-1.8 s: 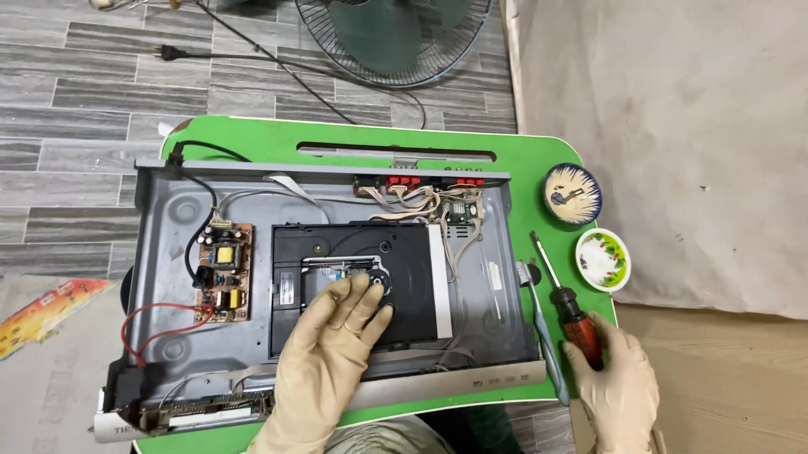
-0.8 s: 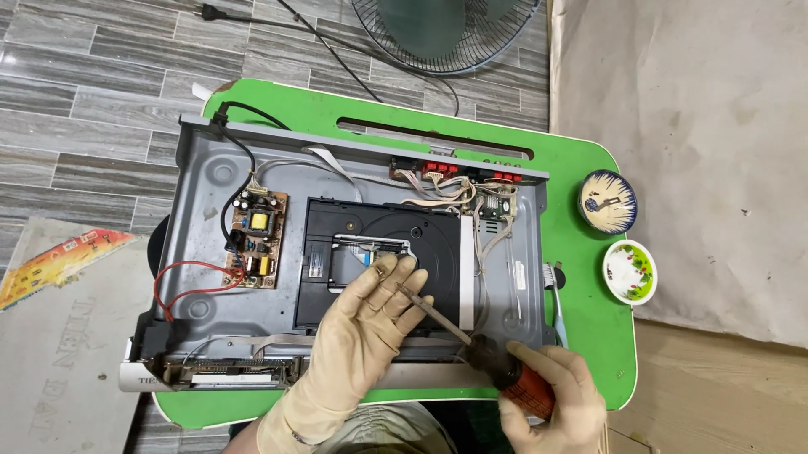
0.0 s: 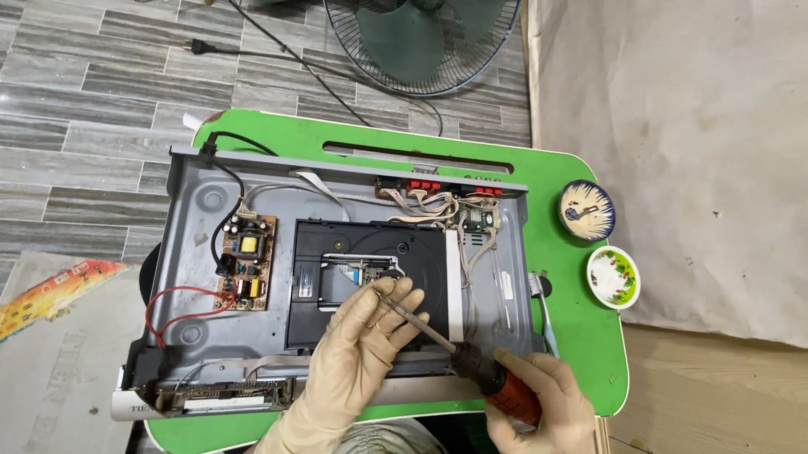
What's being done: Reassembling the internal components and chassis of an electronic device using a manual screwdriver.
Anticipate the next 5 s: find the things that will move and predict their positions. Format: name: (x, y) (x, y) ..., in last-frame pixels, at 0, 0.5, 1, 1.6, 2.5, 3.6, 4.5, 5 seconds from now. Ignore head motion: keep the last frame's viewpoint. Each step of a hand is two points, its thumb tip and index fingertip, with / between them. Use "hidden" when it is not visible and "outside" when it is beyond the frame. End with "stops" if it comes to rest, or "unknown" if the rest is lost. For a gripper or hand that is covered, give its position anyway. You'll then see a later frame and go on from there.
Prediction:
orange and black screwdriver: (477, 366) (479, 384) (479, 384) (495, 392) (557, 342) (624, 364) (640, 283) (638, 253)
small metal screw: (377, 293) (387, 325) (381, 324) (390, 353) (472, 270) (534, 336) (534, 252) (542, 233)
left hand: (369, 298)/(389, 284) (379, 328)/(400, 319) (384, 333)/(400, 316) (402, 371)/(417, 332) (437, 406)/(432, 365) (443, 396)/(443, 368) (445, 395)/(446, 363) (505, 281)/(478, 266)
right hand: (494, 401)/(503, 354) (502, 423)/(490, 371) (508, 423)/(500, 376) (534, 419)/(518, 380) (602, 387)/(592, 349) (685, 379)/(657, 359) (712, 293)/(682, 278) (710, 255)/(688, 244)

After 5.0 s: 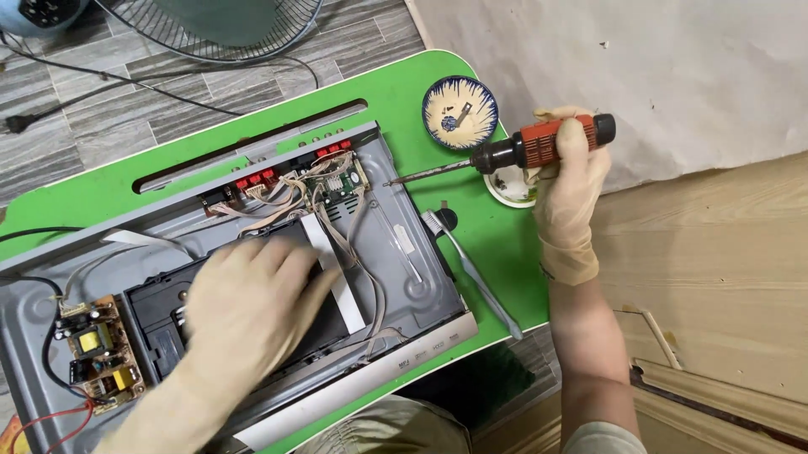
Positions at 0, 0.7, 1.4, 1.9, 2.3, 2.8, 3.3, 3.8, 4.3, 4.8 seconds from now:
orange and black screwdriver: (499, 155) (503, 161) (436, 158) (410, 157) (383, 156) (385, 148) (370, 142) stops
small metal screw: (388, 183) (402, 186) (361, 192) (353, 193) hidden hidden hidden hidden hidden hidden
clear plastic strip: (403, 250) (403, 250) (403, 250) (403, 250) (403, 250) (403, 250) (403, 250) (403, 250) (390, 236) (396, 236)
left hand: (345, 270)/(310, 266) (363, 211)/(349, 218) (363, 417)/(341, 361) (334, 414)/(310, 371) (327, 418)/(304, 383) (326, 414)/(304, 384) (327, 414)/(304, 384) (335, 411)/(311, 381) (414, 301)/(432, 262) (417, 278)/(424, 254)
right hand: (570, 125)/(549, 118) (567, 127)/(551, 123) (472, 129)/(474, 115) (429, 135)/(432, 110) (361, 161)/(377, 129) (372, 140)/(389, 115) (361, 157)/(354, 85) (347, 121)/(352, 75) (360, 142)/(344, 91) (363, 139)/(354, 89)

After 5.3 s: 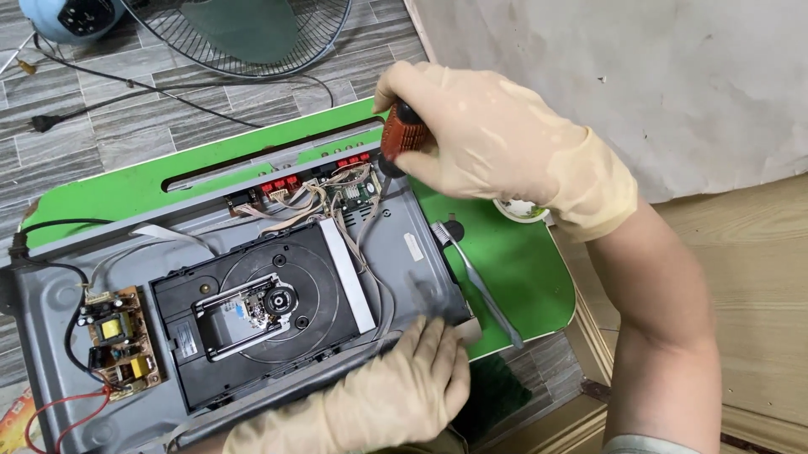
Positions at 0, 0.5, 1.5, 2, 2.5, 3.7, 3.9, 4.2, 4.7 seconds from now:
orange and black screwdriver: (398, 145) (391, 144) (385, 143) (388, 154) (388, 152) (388, 150) (384, 151) (375, 162) (385, 167)
clear plastic strip: (425, 306) (402, 312) (413, 329) stops
left hand: (456, 386)/(461, 350) (423, 389)/(430, 350) (405, 388)/(425, 347) (382, 310)/(370, 253) (397, 233)/(392, 203) (427, 244)/(395, 209) stops
right hand: (410, 156)/(391, 109) (387, 143)/(391, 99) (389, 135)/(388, 101) (380, 129)/(404, 98) (382, 117)/(419, 108) (382, 115)/(413, 111) (377, 119)/(407, 112) (373, 148)/(383, 126) (420, 158)/(389, 150)

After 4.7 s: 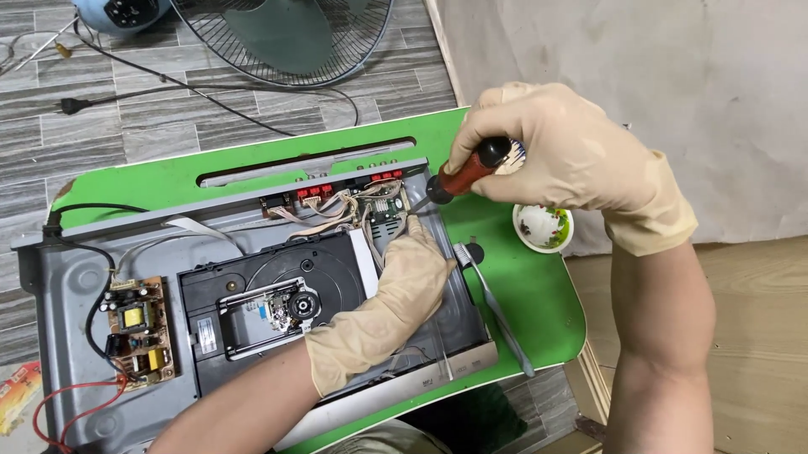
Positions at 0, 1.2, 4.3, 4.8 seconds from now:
orange and black screwdriver: (448, 184) (554, 178) hidden hidden
left hand: (449, 262)/(421, 223) (452, 285)/(430, 239) (31, 252)/(29, 245) (51, 242)/(50, 240)
right hand: (481, 180)/(455, 169) (629, 143)/(643, 119) unknown

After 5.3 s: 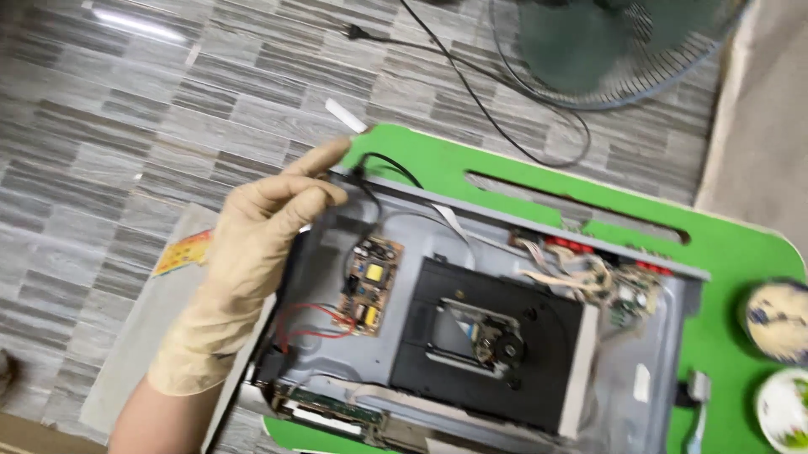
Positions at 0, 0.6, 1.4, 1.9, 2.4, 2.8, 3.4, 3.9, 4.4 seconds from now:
left hand: (328, 196)/(344, 191) (744, 375)/(743, 372) (775, 349)/(783, 354) (807, 338)/outside (604, 358)/(621, 336) (362, 425)/(368, 401) outside outside outside

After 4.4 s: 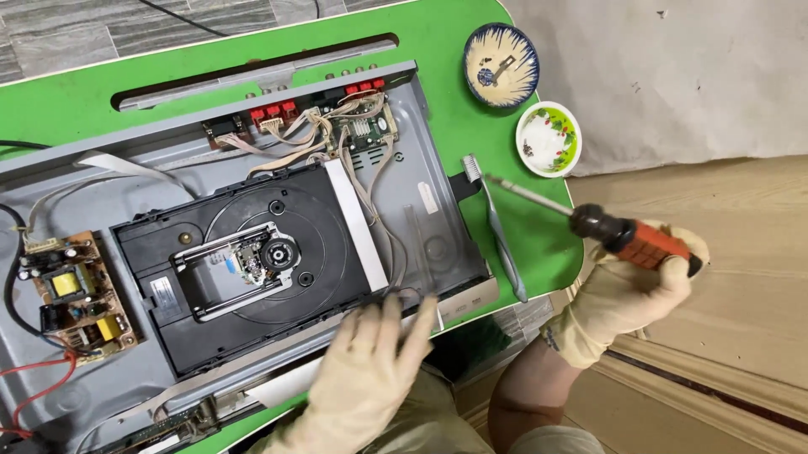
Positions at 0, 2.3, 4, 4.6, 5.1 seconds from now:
orange and black screwdriver: (603, 228) (604, 231) hidden (645, 178) (228, 239)
clear plastic strip: (425, 270) hidden (393, 241) stops
left hand: (432, 341)/(428, 300) (57, 392)/outside outside outside outside
right hand: (675, 259)/(679, 241) (631, 278)/(624, 271) unknown

